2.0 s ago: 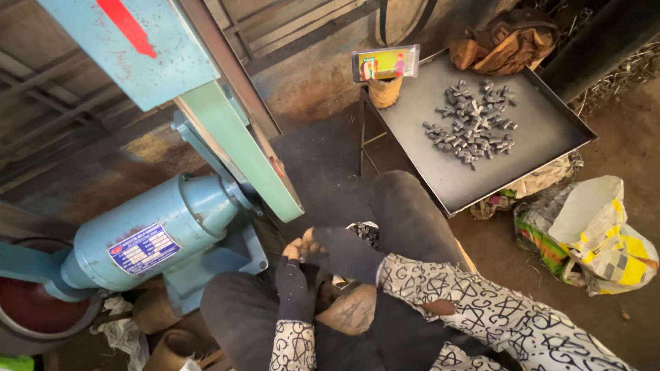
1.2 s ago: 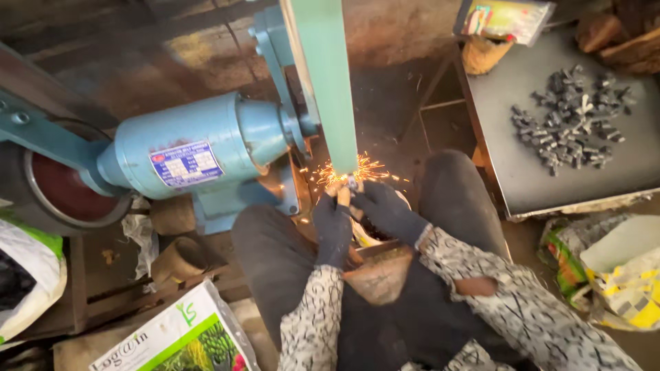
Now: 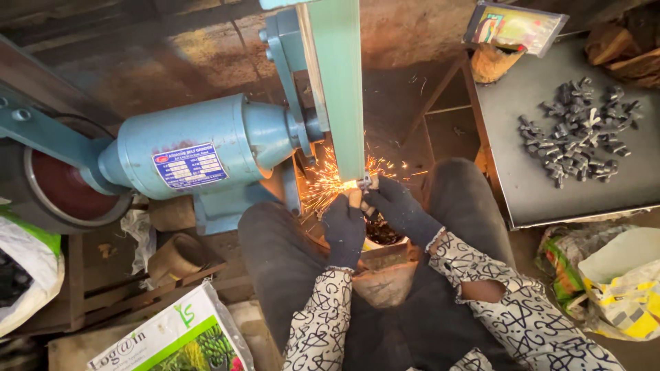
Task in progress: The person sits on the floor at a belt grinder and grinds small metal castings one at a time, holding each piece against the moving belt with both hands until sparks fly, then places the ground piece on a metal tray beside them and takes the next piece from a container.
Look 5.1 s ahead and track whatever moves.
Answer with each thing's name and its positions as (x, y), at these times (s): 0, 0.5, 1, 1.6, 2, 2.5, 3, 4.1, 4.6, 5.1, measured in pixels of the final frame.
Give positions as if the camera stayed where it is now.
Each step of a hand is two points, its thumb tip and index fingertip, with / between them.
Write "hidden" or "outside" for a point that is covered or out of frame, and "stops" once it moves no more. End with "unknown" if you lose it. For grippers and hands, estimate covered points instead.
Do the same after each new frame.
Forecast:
small metal casting: (365, 182) (372, 213) (363, 193) (373, 184) (372, 199) (360, 185) (367, 179) hidden hidden hidden
small metal casting: hidden hidden hidden hidden hidden hidden hidden (354, 217) (356, 192) (357, 191)
left hand: (357, 197)/(356, 199) (372, 222)/(361, 198) (352, 198)/(353, 189) (363, 192)/(359, 187) (356, 198)/(360, 196) (355, 190)/(363, 190) (362, 189)/(367, 190) (344, 201)/(348, 197) (347, 197)/(356, 191) (349, 194)/(353, 188)
right hand: (365, 194)/(361, 193) (378, 217)/(370, 206) (370, 198)/(364, 200) (380, 190)/(380, 192) (379, 210)/(377, 185) (367, 188)/(364, 191) (375, 178)/(370, 181) (371, 214)/(367, 206) (358, 207)/(352, 207) (357, 203)/(357, 209)

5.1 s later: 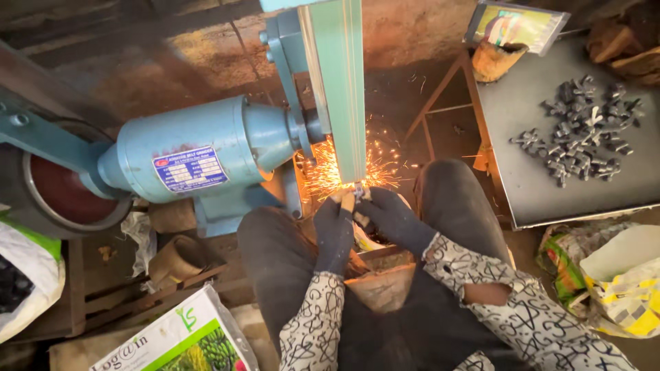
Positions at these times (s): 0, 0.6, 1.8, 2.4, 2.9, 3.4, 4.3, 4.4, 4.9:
small metal casting: (358, 192) (366, 184) (374, 183) (369, 198) (363, 184) (375, 177) hidden hidden hidden
small metal casting: (524, 139) (524, 139) (524, 139) (524, 139) (524, 139) (524, 139) (524, 139) (509, 137) (383, 210)
left hand: (350, 195)/(353, 188) (357, 198)/(358, 208) (363, 192)/(363, 187) (358, 204)/(355, 192) (356, 191)/(360, 193) (362, 192)/(357, 194) (389, 224)/(383, 219) (389, 227)/(379, 220) (352, 193)/(369, 196)
right hand: (358, 204)/(358, 209) (368, 195)/(363, 192) (382, 192)/(377, 192) (372, 206)/(374, 207) (369, 187)/(366, 192) (380, 180)/(374, 183) (513, 125)/(515, 106) (504, 133)/(502, 111) (386, 193)/(382, 187)

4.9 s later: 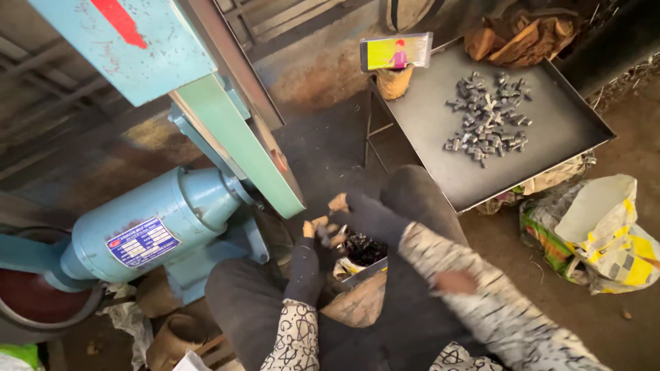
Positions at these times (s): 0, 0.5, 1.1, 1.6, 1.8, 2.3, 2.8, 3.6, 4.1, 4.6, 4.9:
small metal casting: (328, 231) (310, 249) (302, 222) (307, 213) (307, 213) (304, 221) (303, 217) (313, 228) (305, 214) (307, 205) (336, 211)
left hand: (308, 224)/(326, 222) (312, 232)/(316, 224) (303, 226)/(308, 226) (310, 225)/(311, 224) (312, 223)/(315, 228) (313, 227)/(313, 218) (305, 223)/(309, 218) (313, 232)/(310, 224) (309, 222)/(314, 221) (315, 218)/(320, 222) (341, 231)/(341, 235)
right hand: (333, 215)/(330, 211) (316, 254)/(317, 261) (315, 233)/(317, 236) (322, 224)/(317, 218) (321, 222)/(320, 221) (321, 231)/(317, 224) (322, 219)/(321, 217) (327, 231)/(325, 225) (319, 216)/(320, 217) (322, 205)/(321, 208) (375, 190)/(371, 175)

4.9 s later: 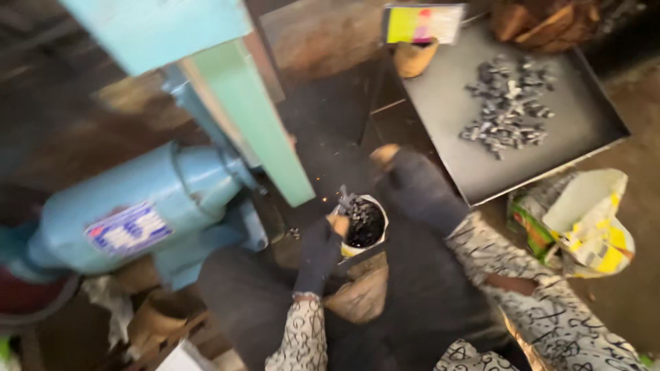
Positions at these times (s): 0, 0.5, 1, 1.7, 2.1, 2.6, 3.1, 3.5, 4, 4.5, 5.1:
small metal casting: (471, 133) (400, 180) (324, 231) (312, 207) (318, 203) (319, 197) (314, 205) (327, 196) (328, 210) (320, 196) (347, 214)
left hand: (344, 219)/(343, 222) (348, 216)/(351, 212) (310, 223)/(316, 211) (305, 213)/(313, 209) (310, 213)/(312, 208) (315, 211)/(318, 207) (306, 211)/(311, 204) (316, 205)/(318, 201) (318, 216)/(313, 207) (311, 204)/(316, 202) (335, 220)/(329, 221)
right hand: (386, 179)/(383, 162) (391, 153)/(384, 150) (322, 238)/(322, 242) (314, 220)/(320, 226) (324, 213)/(323, 215) (327, 209)/(322, 207) (323, 210)/(323, 216) (334, 202)/(332, 201) (333, 222)/(328, 214) (321, 200)/(320, 200) (356, 199)/(361, 186)

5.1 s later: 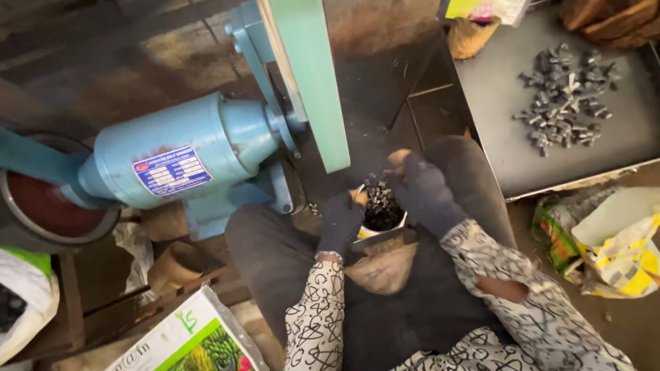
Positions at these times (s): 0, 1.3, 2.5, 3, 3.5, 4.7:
small metal casting: hidden hidden hidden (355, 202) (349, 183) (354, 170)
left hand: (363, 196)/(356, 196) (379, 217)/(369, 211) (350, 179)/(349, 176) (349, 183)/(354, 186) (344, 187)/(351, 184) (347, 189)/(345, 190)
right hand: (389, 176)/(395, 164) (458, 43)/(470, 31) (343, 205)/(344, 202) (339, 204)/(338, 216) (352, 195)/(350, 200) (359, 182)/(355, 179)

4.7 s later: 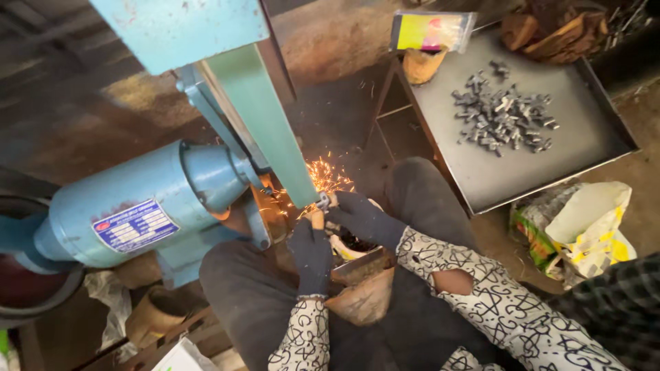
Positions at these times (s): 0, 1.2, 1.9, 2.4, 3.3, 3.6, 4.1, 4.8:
small metal casting: hidden hidden hidden hidden (413, 146) (308, 236) (313, 208) (323, 203)
left hand: (317, 221)/(317, 221) (319, 210)/(321, 206) (320, 222)/(314, 213) (321, 210)/(324, 208) (351, 225)/(362, 229) (295, 230)/(297, 221) (308, 217)/(312, 210) (318, 216)/(320, 217)
right hand: (328, 213)/(324, 210) (338, 210)/(338, 209) (334, 219)/(334, 222) (337, 198)/(332, 200) (409, 160)/(412, 144) (321, 246)/(319, 240) (318, 224)/(317, 224) (329, 214)/(324, 212)

